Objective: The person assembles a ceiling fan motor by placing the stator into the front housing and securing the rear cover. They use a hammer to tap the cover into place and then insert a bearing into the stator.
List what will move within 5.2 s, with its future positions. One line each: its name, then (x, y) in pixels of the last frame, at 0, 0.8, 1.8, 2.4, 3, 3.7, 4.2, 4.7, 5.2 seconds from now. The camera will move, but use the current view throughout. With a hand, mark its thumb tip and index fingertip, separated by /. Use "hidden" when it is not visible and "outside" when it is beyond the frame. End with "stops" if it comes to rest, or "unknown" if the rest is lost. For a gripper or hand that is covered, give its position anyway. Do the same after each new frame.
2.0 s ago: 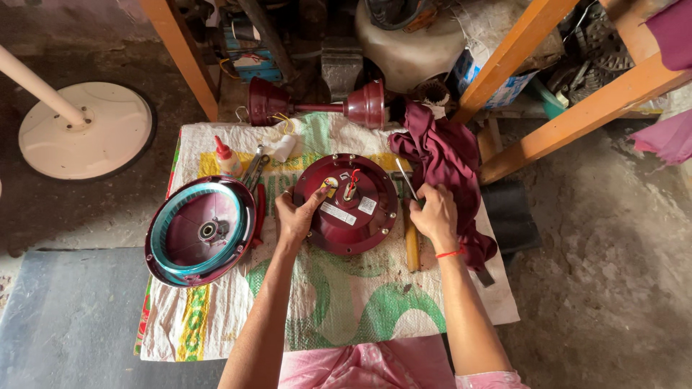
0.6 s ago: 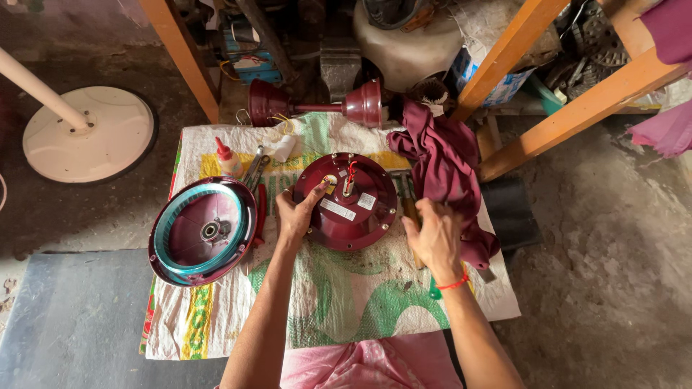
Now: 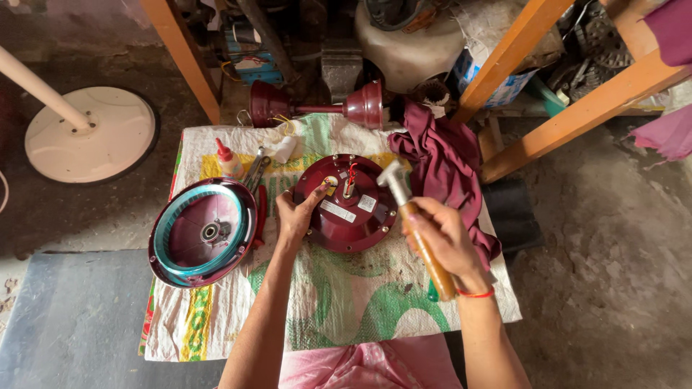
wooden-handled hammer: (417, 230) (390, 223) (389, 242) (393, 250) (368, 236) (372, 241) (406, 218) (398, 215) (399, 213)
left hand: (324, 187)/(318, 188) (323, 186)/(316, 186) (326, 187)/(314, 184) (326, 187)/(295, 187) (323, 185)/(304, 183) (324, 184)/(303, 183) (328, 189)/(303, 173) (328, 191)/(307, 168) (328, 191)/(308, 169)
right hand: (412, 221)/(402, 214) (379, 215)/(374, 202) (380, 238)/(377, 224) (383, 246)/(380, 229) (358, 229)/(362, 221) (363, 232)/(367, 225) (396, 205)/(396, 200) (381, 208)/(377, 199) (382, 204)/(377, 194)

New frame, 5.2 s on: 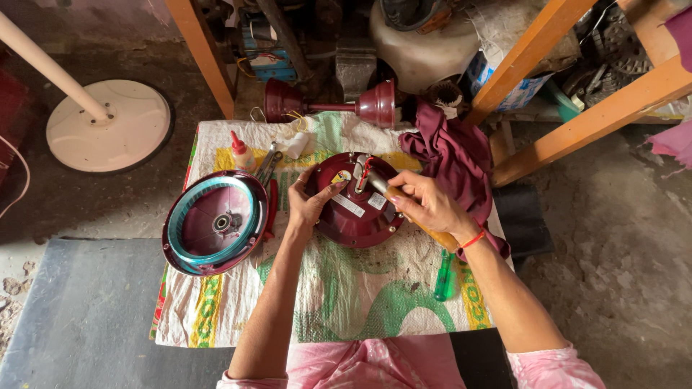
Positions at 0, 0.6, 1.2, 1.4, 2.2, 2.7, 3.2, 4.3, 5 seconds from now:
wooden-handled hammer: (410, 211) (409, 241) (404, 245) (415, 233) (412, 212) (425, 196) (426, 211) stops
right hand: (393, 202)/(388, 192) (396, 235)/(394, 225) (394, 236)/(395, 225) (405, 226)/(405, 214) (397, 202)/(394, 192) (418, 188)/(424, 180) (383, 172)/(398, 177) (371, 182)/(393, 164) (374, 184)/(390, 164)

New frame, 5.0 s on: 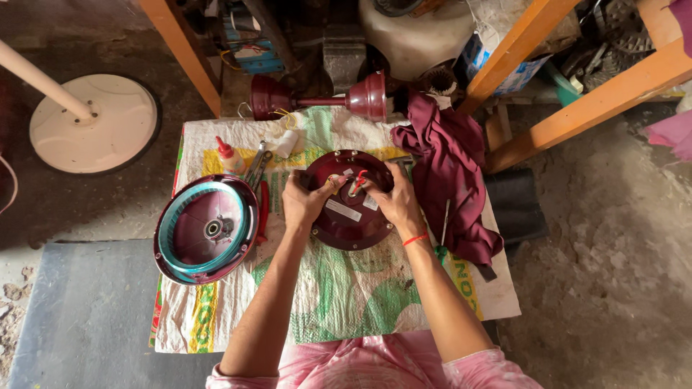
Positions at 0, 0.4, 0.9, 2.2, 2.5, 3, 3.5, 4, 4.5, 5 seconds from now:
wooden-handled hammer: (411, 186) (411, 186) (411, 186) (411, 186) (411, 186) (411, 186) (412, 210) (370, 248) (349, 247) (366, 235)
left hand: (341, 180)/(313, 177) (338, 180)/(317, 177) (337, 180)/(319, 179) (325, 168)/(311, 178) (309, 169)/(311, 178) (306, 173)/(309, 184) (309, 172)/(309, 183) (325, 179)/(303, 179) stops
right hand: (365, 182)/(381, 161) (363, 180)/(370, 170) (363, 181)/(381, 171) (361, 162)/(387, 167) (358, 156)/(386, 164) (355, 160)/(384, 168) (414, 217)/(422, 200) (387, 207)/(384, 208) (386, 202)/(389, 194) (397, 192)/(401, 192)

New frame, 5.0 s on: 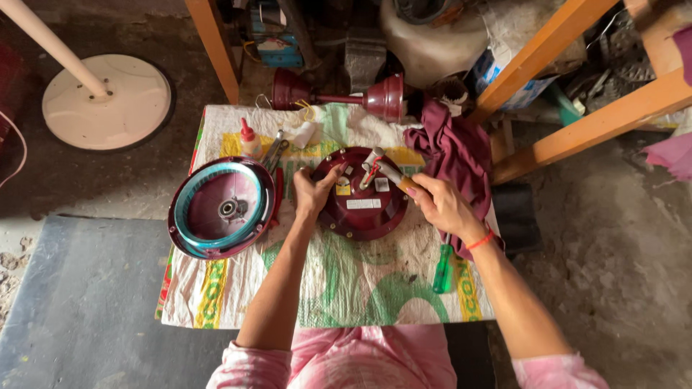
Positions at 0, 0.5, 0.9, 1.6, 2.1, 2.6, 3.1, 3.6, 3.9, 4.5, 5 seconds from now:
wooden-handled hammer: (418, 196) (416, 220) (433, 211) (391, 227) (394, 216) (398, 235) (403, 235) (418, 236) (442, 202) (448, 208) (448, 208)
left hand: (341, 171)/(324, 177) (340, 170)/(323, 171) (341, 171)/(322, 171) (342, 170)/(318, 167) (340, 171)/(327, 174) (340, 170)/(326, 175) (342, 170)/(327, 173) (337, 171)/(325, 171) (334, 169)/(325, 180) (323, 170)/(322, 176) (321, 174)/(321, 172)
right hand: (411, 188)/(414, 189) (411, 215)/(414, 214) (430, 205)/(431, 206) (388, 224)/(394, 221) (395, 221)/(402, 210) (397, 238)/(400, 229) (401, 236)/(403, 232) (412, 233)/(415, 233) (432, 198)/(438, 200) (372, 196)/(375, 171) (362, 188)/(368, 181)

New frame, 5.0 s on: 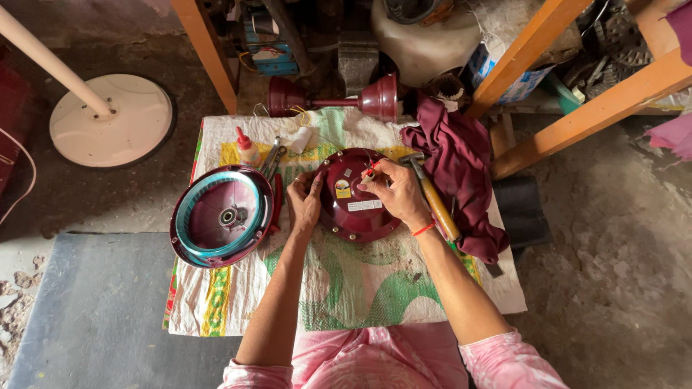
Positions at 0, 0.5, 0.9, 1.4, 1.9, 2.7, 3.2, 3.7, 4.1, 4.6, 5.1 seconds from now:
maroon motor housing with stator: (359, 196) (360, 196) (363, 196) (365, 195) (366, 200) (366, 194) (368, 182) stops
left hand: (320, 175)/(320, 173) (321, 175)/(321, 171) (323, 177)/(321, 172) (321, 176)/(321, 172) (308, 184)/(325, 162) (341, 201)/(340, 188) (347, 188)/(340, 179) (353, 186)/(345, 173) (347, 190)/(343, 181) (303, 179)/(300, 169) (304, 203)/(306, 201)
right hand: (359, 186)/(365, 179) (361, 193)/(360, 184) (358, 190)/(373, 181) (365, 180)/(365, 177) (398, 158)/(392, 160) (408, 174)/(373, 172) (426, 162)/(392, 163) (421, 169)/(402, 163) (412, 176)/(405, 174) (435, 186)/(425, 180) (434, 186)/(419, 178)

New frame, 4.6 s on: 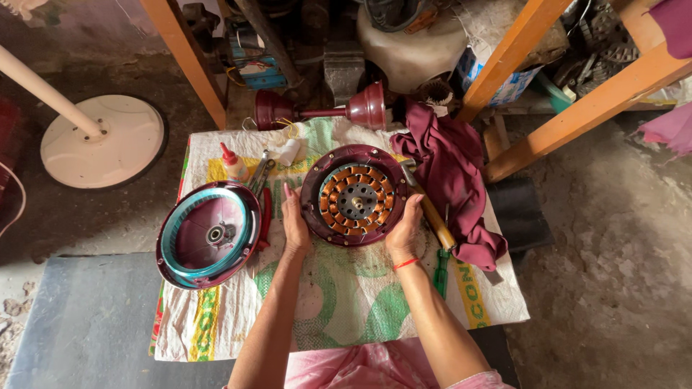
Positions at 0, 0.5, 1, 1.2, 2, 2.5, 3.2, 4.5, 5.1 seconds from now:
maroon motor cover with teal ring: (209, 236) (209, 236) (209, 236) (209, 236) (214, 240) (328, 307) (363, 250) (379, 223) (389, 268)
left hand: (289, 196)/(287, 185) (287, 222)/(292, 218) (275, 251)/(275, 257) (269, 254)/(253, 246) (234, 270)/(224, 245) (317, 369)/(327, 337) (360, 324)/(305, 248) (320, 228)/(338, 213) (342, 283)/(343, 221)
right hand: (422, 197)/(413, 191) (421, 198)/(407, 189) (418, 195)/(410, 187) (419, 195)/(411, 187) (413, 193)/(402, 188) (426, 192)/(424, 193) (400, 236)/(414, 200) (355, 263)/(366, 269) (460, 284)/(433, 287)

